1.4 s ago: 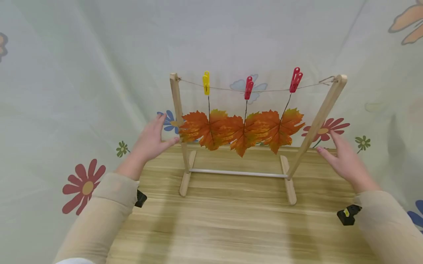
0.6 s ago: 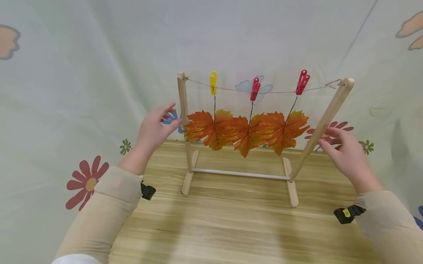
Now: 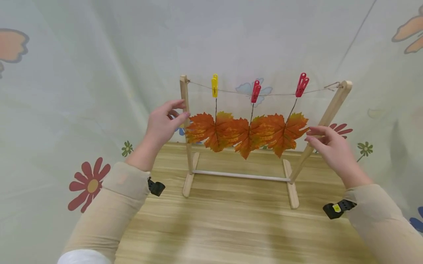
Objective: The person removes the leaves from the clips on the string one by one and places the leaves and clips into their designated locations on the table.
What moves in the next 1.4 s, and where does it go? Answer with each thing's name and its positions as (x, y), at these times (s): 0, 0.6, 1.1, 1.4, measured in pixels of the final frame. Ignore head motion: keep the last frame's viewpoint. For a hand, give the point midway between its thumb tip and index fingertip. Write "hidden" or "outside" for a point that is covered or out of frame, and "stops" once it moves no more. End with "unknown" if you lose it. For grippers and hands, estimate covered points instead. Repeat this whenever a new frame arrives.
left hand: (185, 108) (196, 101) (203, 89) (206, 86)
right hand: (302, 132) (286, 128) (267, 122) (255, 122)

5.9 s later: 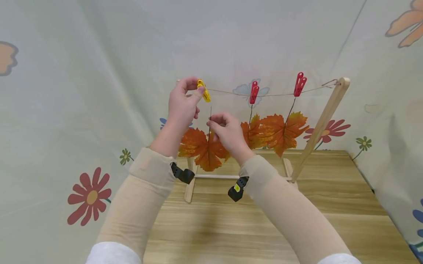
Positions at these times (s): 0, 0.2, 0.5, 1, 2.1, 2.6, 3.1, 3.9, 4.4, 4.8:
yellow clothespin: (204, 91) (203, 95) (204, 101) (206, 115) (201, 143) (203, 154) (206, 163) (208, 177) (207, 184) (206, 189)
orange maple leaf: (206, 149) (206, 154) (207, 157) (207, 166) (211, 184) (222, 188) (236, 189) (253, 195) (261, 201) (265, 205)
left hand: (199, 85) (198, 89) (199, 95) (201, 110) (195, 137) (196, 150) (199, 158) (201, 172) (200, 181) (200, 186)
right hand: (205, 122) (206, 125) (209, 128) (213, 138) (221, 155) (235, 161) (251, 164) (271, 174) (282, 183) (287, 187)

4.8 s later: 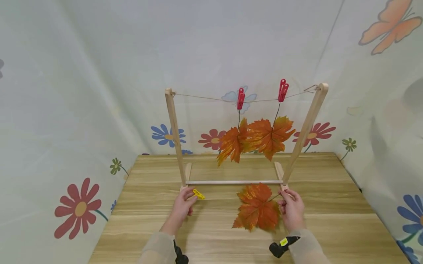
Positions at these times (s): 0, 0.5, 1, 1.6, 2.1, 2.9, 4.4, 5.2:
yellow clothespin: (198, 194) (199, 200) (200, 204) stops
left hand: (193, 191) (192, 196) (193, 201) (193, 204) (193, 205) (193, 206) (195, 185) (199, 163)
right hand: (278, 189) (280, 195) (281, 198) (281, 201) (278, 203) (278, 204) (281, 191) (276, 170)

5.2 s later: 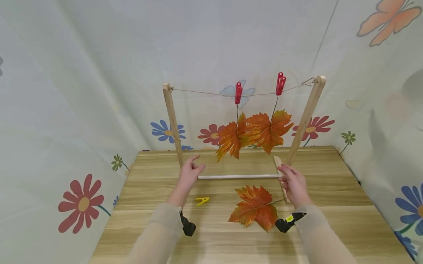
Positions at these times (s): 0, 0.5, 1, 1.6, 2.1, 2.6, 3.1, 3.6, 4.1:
left hand: (199, 158) (200, 147) (198, 138) (200, 125) (205, 117) (214, 108) (221, 102) (228, 93) (235, 90)
right hand: (275, 164) (271, 153) (268, 146) (263, 136) (256, 126) (247, 121) (241, 117) (236, 112) (232, 111)

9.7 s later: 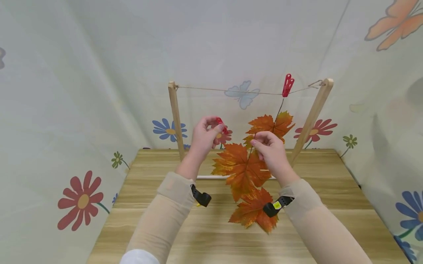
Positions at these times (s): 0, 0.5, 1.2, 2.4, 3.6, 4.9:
red clothespin: (222, 126) (220, 133) (215, 143) (214, 165) (217, 180) (209, 196)
orange maple leaf: (243, 169) (251, 169) (256, 174) (260, 181) (262, 189) (263, 194)
left hand: (218, 122) (215, 127) (210, 136) (209, 158) (212, 175) (205, 191)
right hand: (248, 138) (260, 141) (266, 147) (272, 156) (279, 165) (281, 169)

